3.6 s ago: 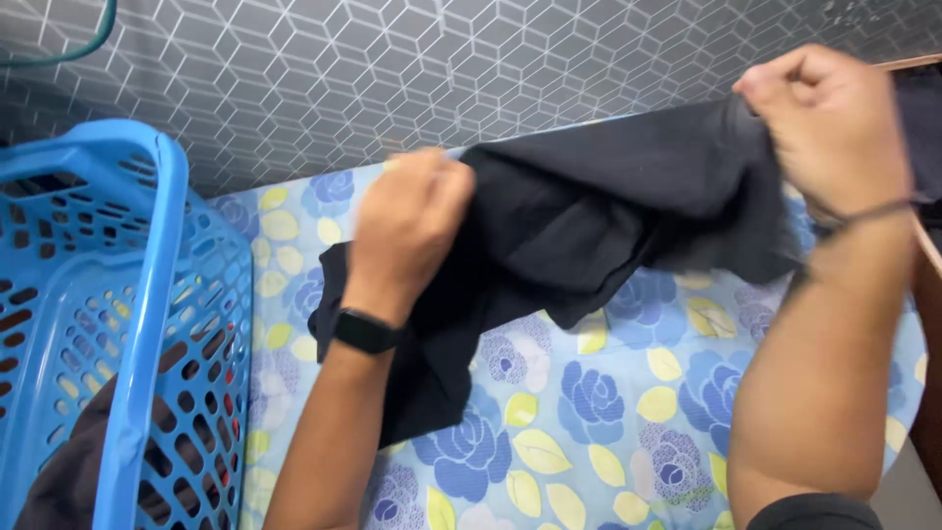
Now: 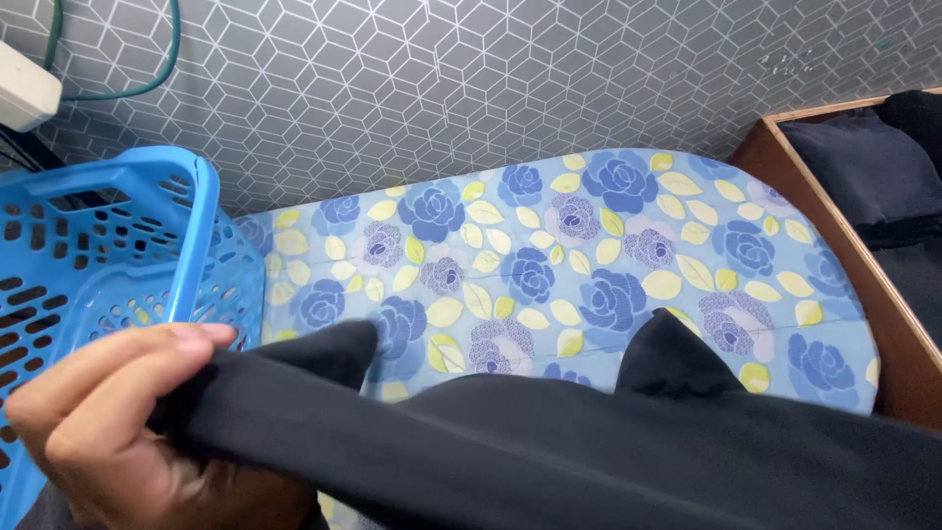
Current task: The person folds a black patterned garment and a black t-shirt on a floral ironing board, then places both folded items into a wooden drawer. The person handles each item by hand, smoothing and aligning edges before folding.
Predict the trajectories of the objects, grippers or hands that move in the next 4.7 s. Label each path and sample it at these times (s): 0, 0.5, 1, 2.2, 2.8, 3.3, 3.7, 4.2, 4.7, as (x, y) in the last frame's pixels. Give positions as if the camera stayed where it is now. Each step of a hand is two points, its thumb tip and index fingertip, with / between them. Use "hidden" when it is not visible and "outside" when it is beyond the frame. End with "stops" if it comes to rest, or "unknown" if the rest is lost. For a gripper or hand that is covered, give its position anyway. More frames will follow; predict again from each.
black Kuala Lumpur t-shirt: (559, 449) (740, 430) (560, 312) (547, 377) (550, 381) (554, 359) (542, 348) (548, 343) (554, 344)
left hand: (273, 334)/(209, 310) (270, 398)/(241, 379) (320, 171)/(312, 156) (319, 505)/(288, 483) (344, 277)/(339, 252) (315, 225)/(324, 206) (489, 254)/(507, 247) (487, 224)/(481, 195) (376, 223)/(374, 213)

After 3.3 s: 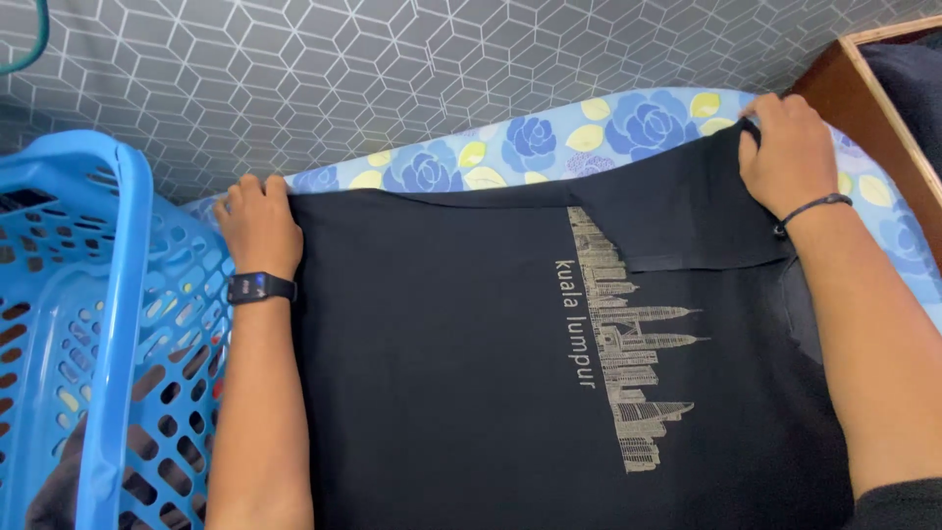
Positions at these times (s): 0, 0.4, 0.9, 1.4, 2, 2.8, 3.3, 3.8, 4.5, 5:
black Kuala Lumpur t-shirt: (567, 346) (551, 338) (559, 329) (566, 327) (556, 330) (569, 373) (581, 382) (578, 363) (570, 358) (571, 368)
left hand: (273, 215)/(280, 190) (478, 249)/(502, 235) (477, 203)/(469, 165) (345, 206)/(343, 194) (292, 201)/(302, 191) (257, 326)/(275, 329) (377, 342)/(376, 321) (656, 244)/(669, 208) (652, 237)/(666, 203) (435, 235)/(410, 256)
right hand: (747, 137)/(747, 116) (727, 114)/(706, 109) (752, 79)/(754, 59) (764, 122)/(792, 128) (746, 46)/(730, 52) (854, 147)/(848, 152) (862, 253)/(843, 257) (828, 313)/(822, 303) (780, 178)/(791, 153) (852, 157)/(847, 144)

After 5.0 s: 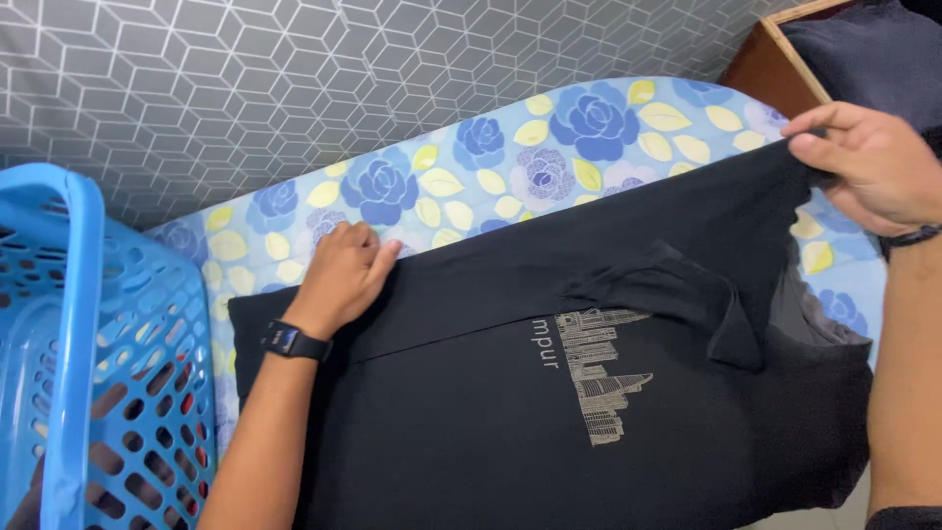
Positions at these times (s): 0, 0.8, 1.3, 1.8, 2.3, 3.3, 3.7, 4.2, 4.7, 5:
black Kuala Lumpur t-shirt: (545, 368) (534, 320) (538, 312) (533, 330) (536, 338) (539, 331) (533, 323) stops
left hand: (396, 247)/(374, 268) (209, 194)/(207, 238) (362, 186)/(357, 194) (623, 205)/(645, 161) (626, 246)/(641, 231) (602, 170)/(606, 148) (622, 186)/(621, 158) (625, 203)/(615, 151) (623, 209)/(644, 191) (628, 208)/(634, 197)
right hand: (795, 146)/(791, 133) (772, 69)/(780, 69) (673, 172)/(697, 155) (713, 270)/(717, 211) (757, 259)/(738, 242) (739, 117)/(741, 106) (721, 120)/(710, 103) (669, 165)/(691, 133) (729, 146)/(736, 119) (727, 159)/(727, 129)

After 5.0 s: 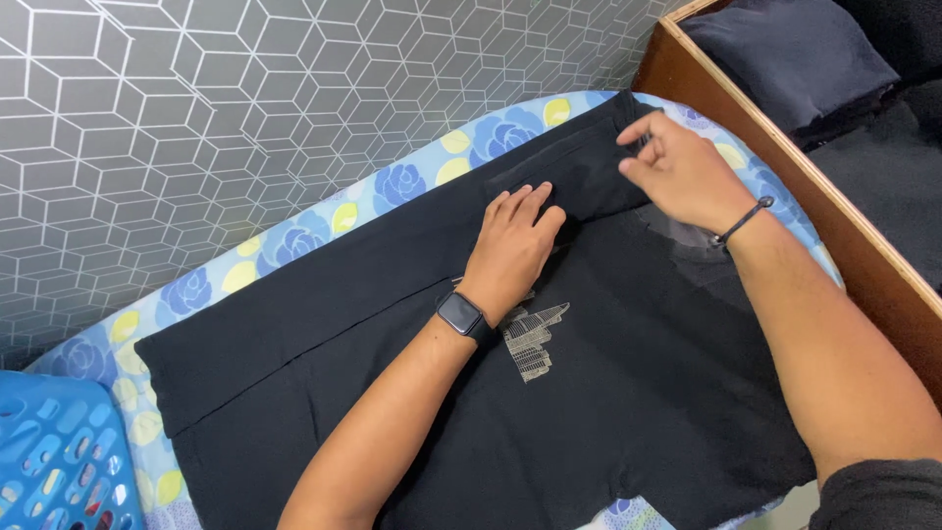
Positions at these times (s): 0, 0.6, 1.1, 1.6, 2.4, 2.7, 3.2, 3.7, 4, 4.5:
black Kuala Lumpur t-shirt: (478, 361) (479, 368) (477, 356) (486, 364) (457, 331) (452, 341) (441, 345) (438, 356) (450, 348) (412, 325)
left hand: (551, 231)/(553, 219) (558, 234)/(541, 183) (360, 285)/(337, 243) (167, 351)/(153, 331) (104, 333)/(96, 316) (122, 323)/(73, 327) (172, 447)/(119, 446) (289, 526)/(245, 522) outside (175, 496)/(174, 504)
right hand: (629, 171)/(625, 143) (563, 192)/(560, 145) (591, 154)/(592, 120) (613, 109)/(622, 109) (590, 59)/(600, 57) (601, 88)/(627, 75) (650, 206)/(685, 207) (703, 275)/(744, 282) (739, 402)/(796, 409) (765, 267)/(728, 231)

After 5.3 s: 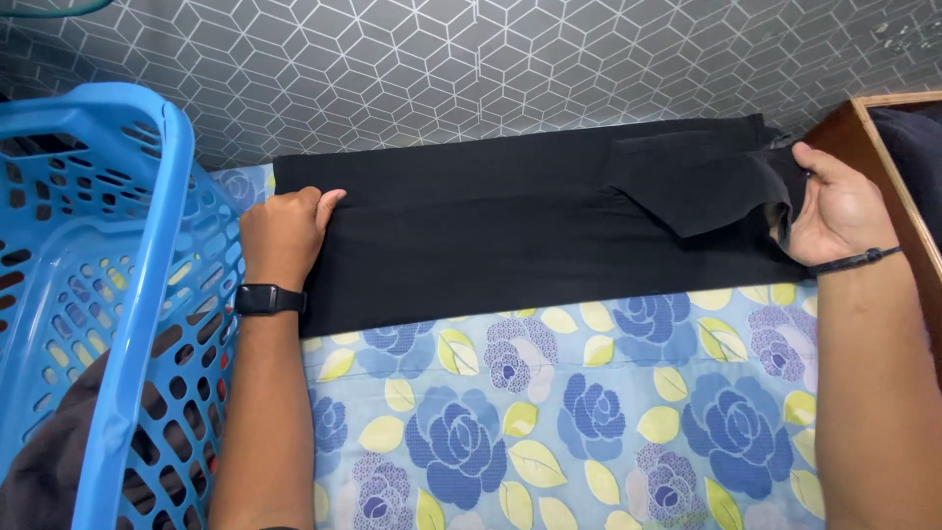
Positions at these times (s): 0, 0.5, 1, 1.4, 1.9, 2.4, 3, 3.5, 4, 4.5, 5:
black Kuala Lumpur t-shirt: (537, 228) (536, 222) (527, 222) (536, 221) (540, 222) (534, 204) (524, 218) (523, 222) (513, 232) (516, 234) (506, 233)
left hand: (341, 194)/(307, 221) (315, 185)/(299, 205) (512, 255)/(510, 215) (523, 276)/(527, 221) (527, 281)/(526, 227) (550, 266)/(562, 227) (482, 292)/(479, 224) (485, 217)/(479, 176) (690, 193)/(691, 157) (700, 155)/(691, 153) (680, 188)/(686, 177)
right hand: (794, 150)/(771, 147) (777, 119)/(786, 95) (783, 173)/(795, 177) (792, 215)/(813, 227) (688, 244)/(702, 191) (600, 245)/(607, 214) (579, 279)/(583, 209) (763, 162)/(761, 157) (817, 165)/(806, 161) (755, 177)/(798, 136) (719, 187)/(736, 146)

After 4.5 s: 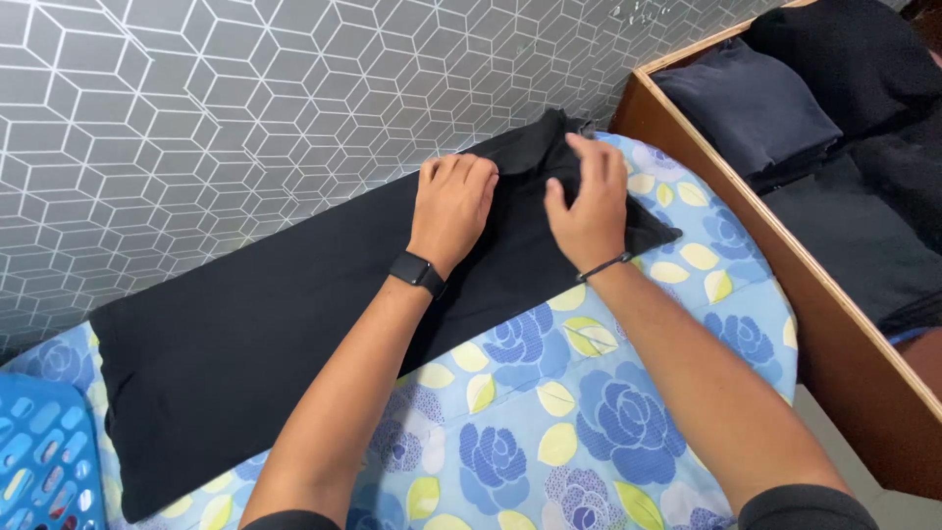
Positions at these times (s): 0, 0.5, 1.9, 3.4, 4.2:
black Kuala Lumpur t-shirt: (368, 302) (360, 302) (371, 298) (372, 285) (369, 282)
left hand: (498, 175)/(490, 175) (494, 211)/(495, 199) (513, 271)/(500, 262) (194, 344)/(169, 317) (136, 367)/(124, 342)
right hand: (555, 178)/(569, 135) (536, 194)/(533, 154) (607, 210)/(591, 203) (495, 253)/(490, 199) (359, 302)/(351, 276)

